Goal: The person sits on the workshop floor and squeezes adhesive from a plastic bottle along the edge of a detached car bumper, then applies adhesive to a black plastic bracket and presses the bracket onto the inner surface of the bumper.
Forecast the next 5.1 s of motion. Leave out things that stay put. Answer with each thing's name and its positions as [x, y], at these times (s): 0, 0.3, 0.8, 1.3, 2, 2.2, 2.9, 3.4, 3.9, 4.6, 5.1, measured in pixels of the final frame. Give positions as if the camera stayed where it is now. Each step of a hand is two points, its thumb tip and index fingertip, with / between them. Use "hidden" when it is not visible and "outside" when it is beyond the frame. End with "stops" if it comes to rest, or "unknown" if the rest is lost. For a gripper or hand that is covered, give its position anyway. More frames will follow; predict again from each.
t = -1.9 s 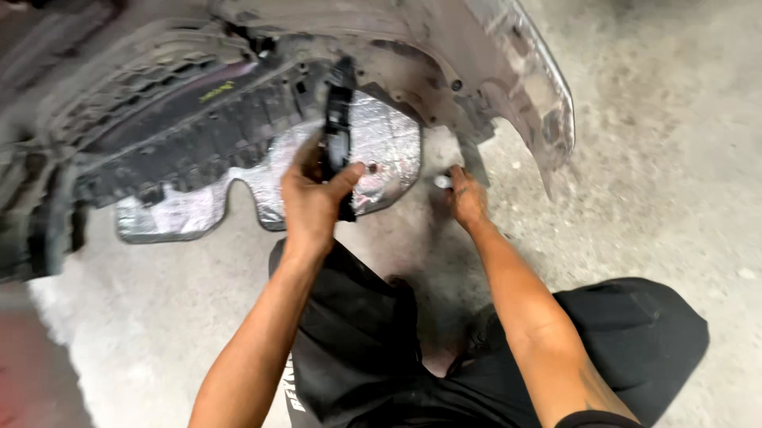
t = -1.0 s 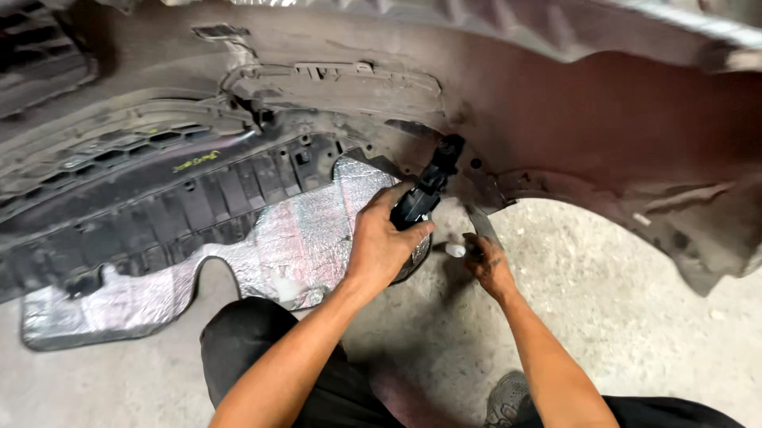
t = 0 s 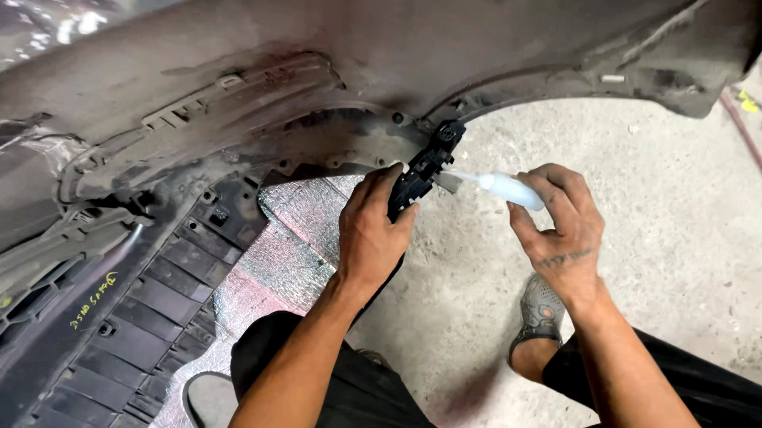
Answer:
black plastic bracket: [425, 170] [435, 172] [433, 172] [431, 169] [427, 168] [426, 167] [382, 182] [349, 177] [340, 185] [329, 190] [326, 188]
white plastic adhesive bottle: [510, 189] [503, 196] [494, 194] [490, 192] [485, 190] [489, 190] [412, 192] [410, 201] hidden hidden hidden
left hand: [415, 208]/[397, 165] [421, 210]/[407, 165] [420, 212]/[406, 166] [418, 212]/[404, 165] [412, 206]/[401, 160] [411, 207]/[399, 161] [380, 223]/[355, 184] [354, 217]/[328, 179] [347, 225]/[312, 188] [339, 235]/[305, 199] [332, 235]/[299, 200]
right hand: [513, 199]/[523, 178] [512, 210]/[515, 185] [503, 215]/[499, 185] [501, 212]/[494, 183] [499, 212]/[489, 182] [500, 207]/[496, 180] [401, 191]/[414, 170] [437, 191]/[432, 165] [244, 69]/[295, 65] [279, 69]/[241, 61] [273, 69]/[237, 65]

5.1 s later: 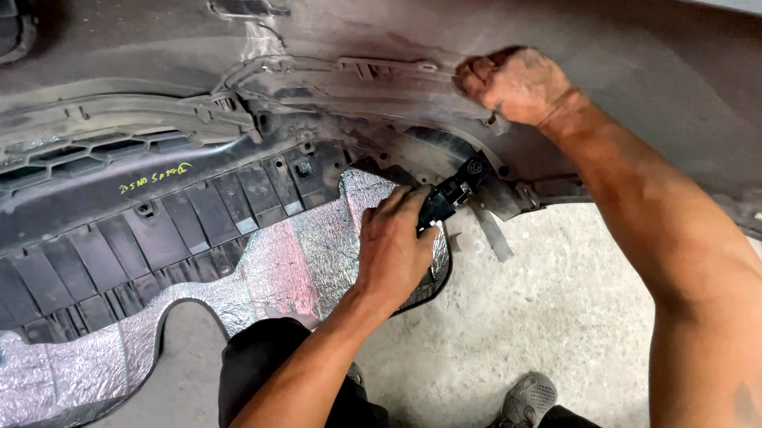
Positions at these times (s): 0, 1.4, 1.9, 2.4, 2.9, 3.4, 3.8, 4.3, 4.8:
left hand: [432, 232]/[423, 189] [428, 219]/[421, 180] [431, 222]/[427, 186] [432, 223]/[431, 187] [435, 219]/[439, 185] [432, 219]/[434, 183] [434, 217]/[434, 177] [437, 217]/[430, 179] [435, 220]/[427, 183]
right hand: [469, 79]/[442, 61] [452, 188]/[450, 175] [456, 190]/[454, 179] [459, 194]/[457, 182] [466, 203]/[458, 188] [465, 201]/[462, 186] [465, 196]/[461, 182] [462, 191]/[460, 178] [462, 193]/[455, 180]

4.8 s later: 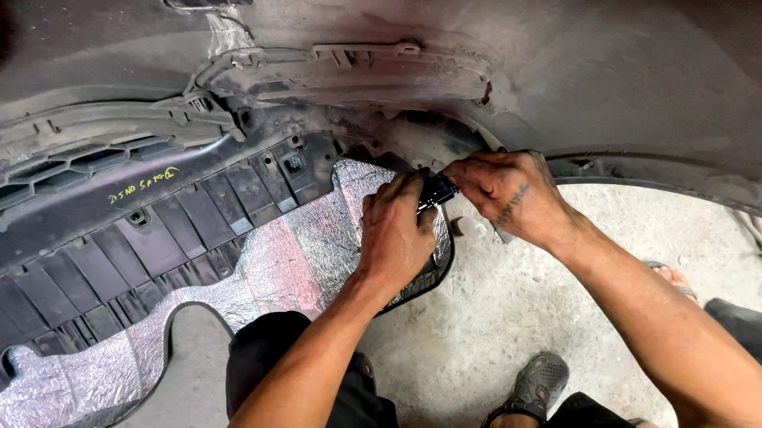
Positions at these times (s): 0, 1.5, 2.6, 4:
black plastic bracket: [442, 185] [457, 178] [475, 179] [490, 162]
white plastic adhesive bottle: hidden hidden [490, 232] [559, 211]
left hand: [430, 212]/[420, 173] [436, 214]/[430, 173] [454, 215]/[450, 173] [474, 205]/[469, 163]
right hand: [456, 183]/[448, 169] [489, 223]/[482, 217] [513, 253]/[513, 236] [564, 228]/[582, 206]

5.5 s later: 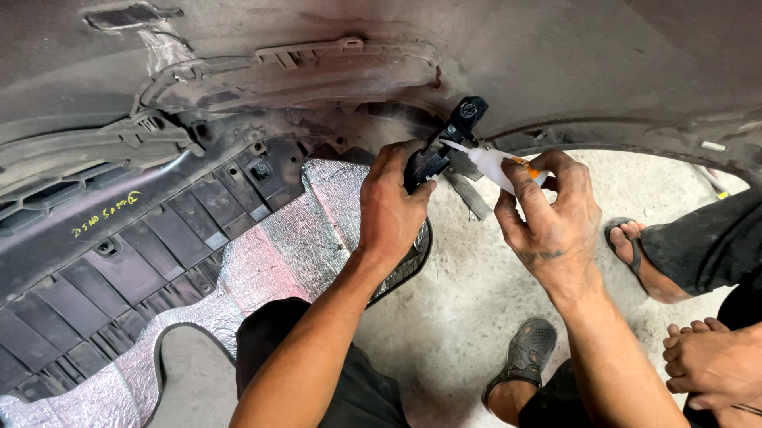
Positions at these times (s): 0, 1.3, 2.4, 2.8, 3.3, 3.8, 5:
black plastic bracket: [443, 144] [441, 143] [438, 144] [441, 151] [443, 156] [437, 165] [362, 136]
white plastic adhesive bottle: [502, 169] [502, 171] [514, 186] [462, 215] [446, 215] stops
left hand: [433, 185]/[420, 144] [428, 184]/[417, 144] [428, 185]/[412, 144] [429, 190]/[414, 151] [432, 203]/[416, 159] [411, 204]/[411, 161] [365, 167]/[342, 86]
right hand: [510, 190]/[510, 163] [510, 193]/[509, 167] [514, 202]/[525, 186] [454, 221]/[464, 207] [442, 215]/[449, 207] [479, 226]/[493, 199] [413, 203]/[442, 159]

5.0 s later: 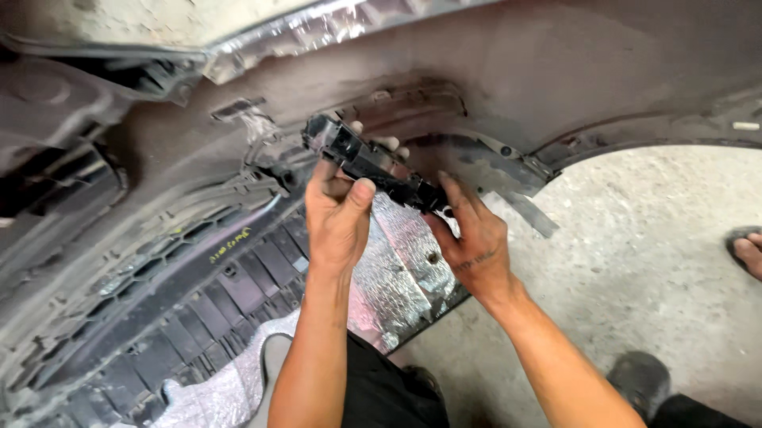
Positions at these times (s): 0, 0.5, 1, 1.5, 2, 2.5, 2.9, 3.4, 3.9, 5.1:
black plastic bracket: [374, 164] [329, 161] [360, 156] [369, 144] [383, 138] [413, 138] [423, 133] [464, 129] [468, 129] [474, 131]
white plastic adhesive bottle: [502, 234] [502, 234] [504, 236] [527, 222] [519, 199] [536, 207] [547, 206] [581, 215] stops
left hand: [366, 186]/[355, 130] [310, 182]/[305, 128] [346, 179]/[327, 128] [359, 163]/[343, 116] [386, 159]/[356, 100] [414, 163]/[393, 104] [426, 159]/[406, 106] [462, 153]/[451, 103] [471, 156]/[461, 106] [475, 159]/[468, 111]
right hand: [432, 215]/[448, 175] [561, 242]/[564, 220] [490, 236]/[508, 211] [515, 224]/[533, 205] [521, 209]/[528, 181] [539, 224]/[541, 191] [546, 223]/[549, 189] [579, 231]/[586, 197] stops

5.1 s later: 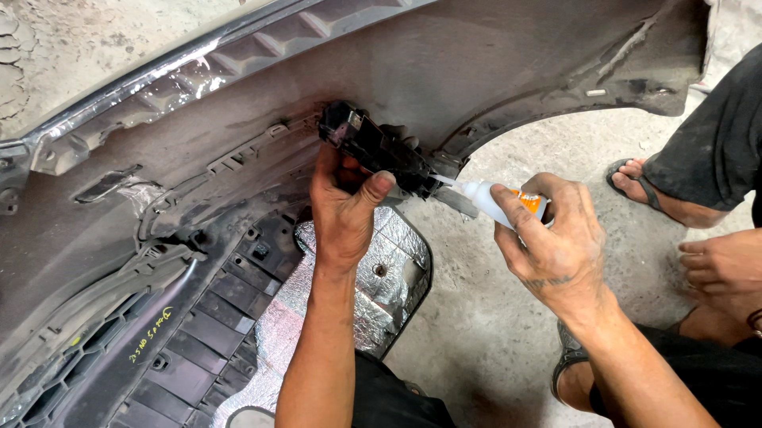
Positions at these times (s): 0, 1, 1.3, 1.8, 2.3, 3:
black plastic bracket: [379, 150] [377, 148] [383, 150] [397, 165] [371, 173] [308, 188]
white plastic adhesive bottle: [502, 203] [496, 199] [515, 203] [477, 221] [452, 239] [431, 255]
left hand: [388, 179]/[367, 131] [382, 173]/[363, 132] [380, 166]/[358, 119] [380, 173]/[366, 138] [357, 186]/[345, 155] [289, 184]/[273, 157]
right hand: [503, 218]/[495, 190] [498, 215]/[493, 184] [502, 215]/[512, 188] [471, 228]/[481, 209] [448, 242]/[453, 227] [376, 127]/[326, 113]

